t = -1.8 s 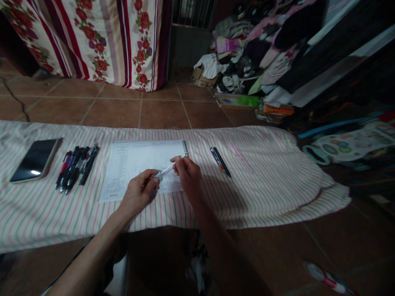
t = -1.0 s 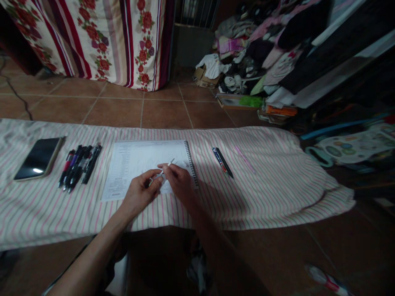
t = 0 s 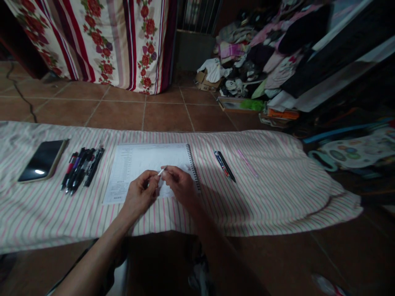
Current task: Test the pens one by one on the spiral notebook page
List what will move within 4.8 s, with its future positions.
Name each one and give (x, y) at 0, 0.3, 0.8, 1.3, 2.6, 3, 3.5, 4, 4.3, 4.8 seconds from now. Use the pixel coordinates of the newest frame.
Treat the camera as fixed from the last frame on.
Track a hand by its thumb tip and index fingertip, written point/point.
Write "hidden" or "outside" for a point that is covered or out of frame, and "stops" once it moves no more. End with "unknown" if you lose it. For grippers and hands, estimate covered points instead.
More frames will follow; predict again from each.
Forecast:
white and light blue pen: (159, 174) (154, 174) (151, 173) (147, 174) (160, 177) (163, 179) stops
left hand: (160, 177)/(160, 179) (156, 175)/(156, 179) (153, 174)/(152, 180) (148, 175)/(148, 181) (159, 181)/(160, 183) (160, 185)/(162, 184) stops
right hand: (164, 173)/(162, 170) (176, 172)/(172, 168) (171, 173)/(168, 170) (169, 170)/(167, 171) (177, 169)/(173, 165) (179, 171)/(174, 171) (177, 173)/(172, 174) (176, 175)/(170, 176) (174, 177)/(168, 177) (172, 178)/(168, 170)

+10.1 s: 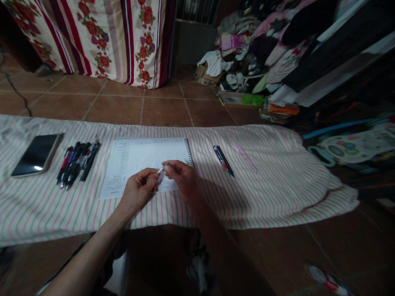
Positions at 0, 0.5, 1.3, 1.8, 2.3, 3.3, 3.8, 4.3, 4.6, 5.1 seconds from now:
right hand: (165, 167)/(162, 165) (165, 167)/(162, 165) (171, 161)/(168, 160) (174, 159)/(170, 160) (171, 160)/(170, 163) (168, 164)/(168, 161) (175, 159)/(174, 157) (173, 160)/(172, 159) (172, 161)/(170, 160) (170, 163)/(168, 161)

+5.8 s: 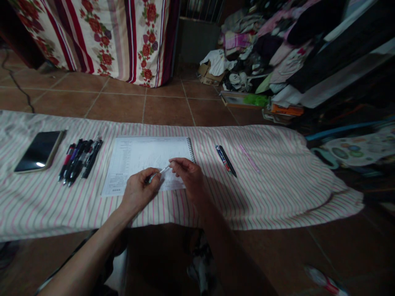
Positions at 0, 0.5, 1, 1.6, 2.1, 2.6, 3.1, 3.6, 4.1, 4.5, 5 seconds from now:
right hand: (172, 163)/(169, 161) (171, 164)/(168, 162) (169, 166)/(166, 164) (168, 166)/(166, 164) (168, 167)/(166, 165) (168, 167)/(165, 165) (168, 166)/(166, 164) (178, 159)/(176, 159) (175, 161)/(176, 156) (176, 161)/(174, 160) (180, 158)/(179, 156)

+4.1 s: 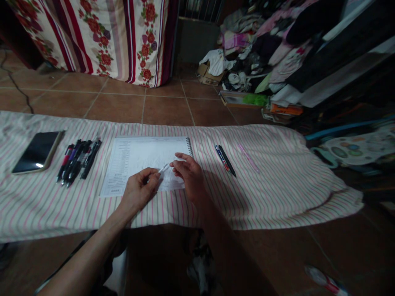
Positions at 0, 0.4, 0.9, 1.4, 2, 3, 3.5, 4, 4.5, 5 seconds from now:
right hand: (174, 161)/(175, 156) (175, 161)/(173, 160) (178, 158)/(178, 156) (177, 160)/(176, 157) (175, 160)/(173, 158) (170, 164)/(168, 161) (167, 167)/(165, 163) (168, 166)/(166, 163) (171, 165)/(169, 160) (201, 161)/(197, 158)

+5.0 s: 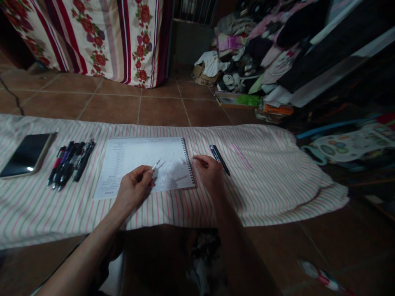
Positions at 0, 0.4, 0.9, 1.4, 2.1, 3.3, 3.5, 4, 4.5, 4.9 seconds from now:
white and light blue pen: (153, 169) (157, 169) (157, 171) (156, 171) (160, 172) stops
right hand: (196, 161)/(192, 158) (182, 164)/(180, 159) (178, 165)/(177, 159) (176, 159)/(174, 158) (173, 158)/(173, 157) (167, 164)/(166, 161) (166, 166)/(166, 163) (167, 168)/(165, 165) (167, 170)/(164, 168) (165, 173)/(163, 170)

